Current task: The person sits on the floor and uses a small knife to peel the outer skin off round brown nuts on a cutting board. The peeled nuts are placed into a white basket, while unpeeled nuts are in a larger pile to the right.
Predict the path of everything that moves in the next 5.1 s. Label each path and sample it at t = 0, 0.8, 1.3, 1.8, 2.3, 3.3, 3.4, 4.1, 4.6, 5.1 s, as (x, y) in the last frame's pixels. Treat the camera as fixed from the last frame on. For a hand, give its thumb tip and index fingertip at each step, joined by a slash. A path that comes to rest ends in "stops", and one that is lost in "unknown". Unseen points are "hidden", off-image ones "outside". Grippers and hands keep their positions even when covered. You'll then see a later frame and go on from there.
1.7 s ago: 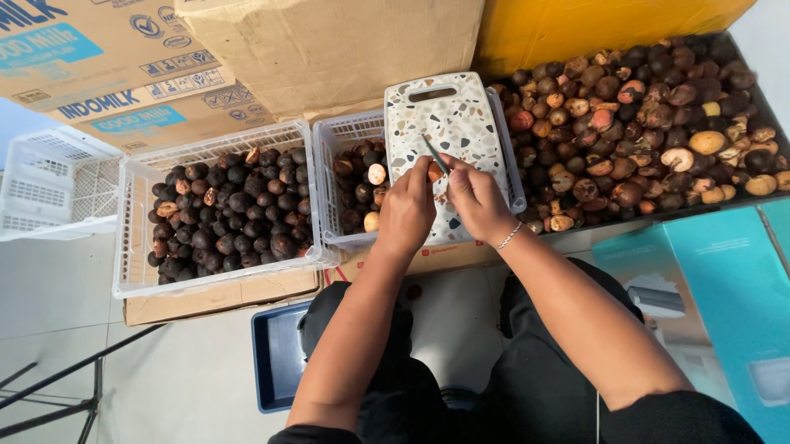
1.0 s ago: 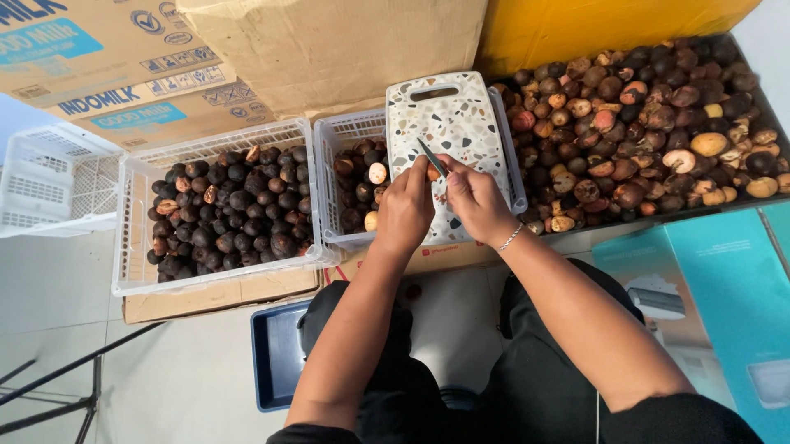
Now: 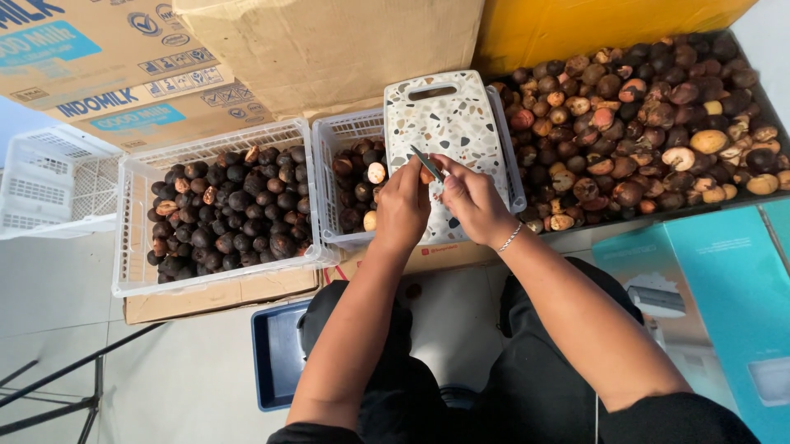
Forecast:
small teal knife: (436, 171) (437, 172) (438, 175) (441, 175) (439, 171) (465, 156) (464, 157) (428, 177) (437, 164) (429, 169)

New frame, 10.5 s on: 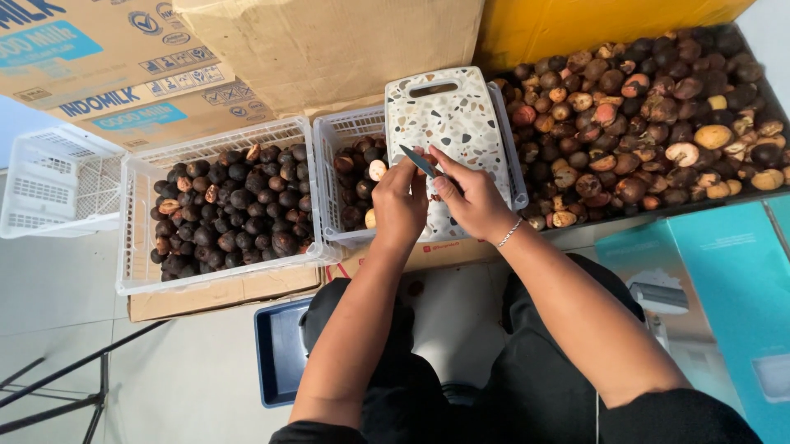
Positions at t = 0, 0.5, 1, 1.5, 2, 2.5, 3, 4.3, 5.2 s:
small teal knife: (430, 169) (439, 161) (428, 174) (430, 171) (433, 168) (435, 162) (465, 154) (471, 159) (444, 183)
round brown nut: (422, 165) (429, 171) (423, 165) (425, 166) (423, 169) (425, 169) (440, 182) (428, 167) (434, 169)
left hand: (419, 167)/(424, 151) (423, 170)/(429, 157) (415, 170)/(424, 152) (420, 170)/(426, 155) (417, 171)/(423, 154) (421, 169)/(426, 154) (434, 181)/(444, 161) (434, 178)/(419, 145) (432, 181)/(428, 151)
right hand: (438, 179)/(427, 150) (445, 173)/(430, 159) (440, 183)/(428, 154) (441, 181)/(430, 155) (442, 176)/(427, 159) (446, 173)/(428, 160) (449, 167)/(442, 154) (476, 164)/(460, 148) (450, 194)/(438, 154)

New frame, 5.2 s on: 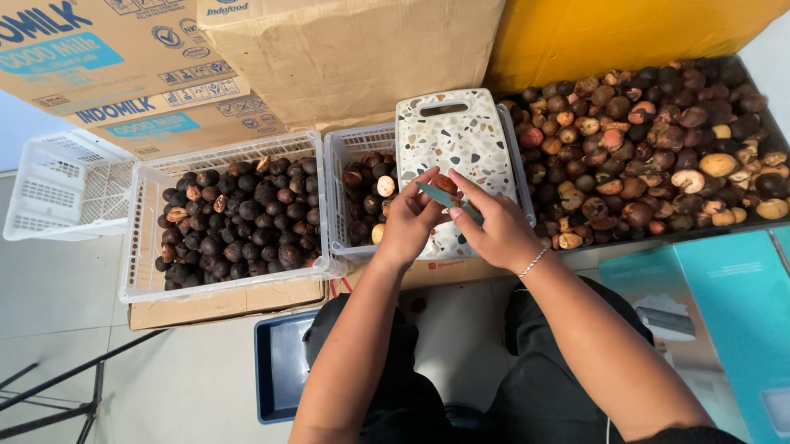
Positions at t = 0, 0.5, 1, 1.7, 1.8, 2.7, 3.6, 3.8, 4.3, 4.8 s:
left hand: (440, 200)/(436, 171) (438, 194)/(440, 170) (438, 196)/(441, 175) (435, 203)/(435, 188) (437, 201)/(431, 174) (446, 208)/(438, 183) (445, 208)/(446, 189) (444, 209)/(444, 198) (447, 205)/(448, 182) (445, 208)/(444, 193)

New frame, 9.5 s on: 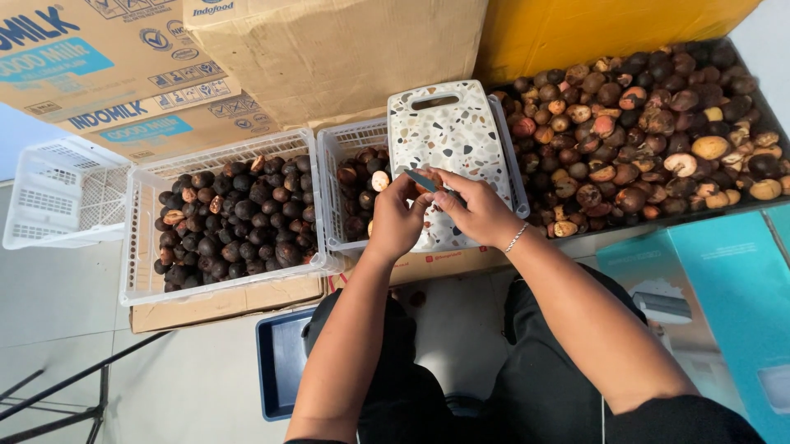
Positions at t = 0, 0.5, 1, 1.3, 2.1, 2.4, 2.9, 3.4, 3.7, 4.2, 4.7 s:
left hand: (434, 191)/(434, 182) (434, 190)/(432, 175) (430, 189)/(428, 172) (432, 190)/(427, 174) (434, 191)/(421, 181) (430, 190)/(417, 181) stops

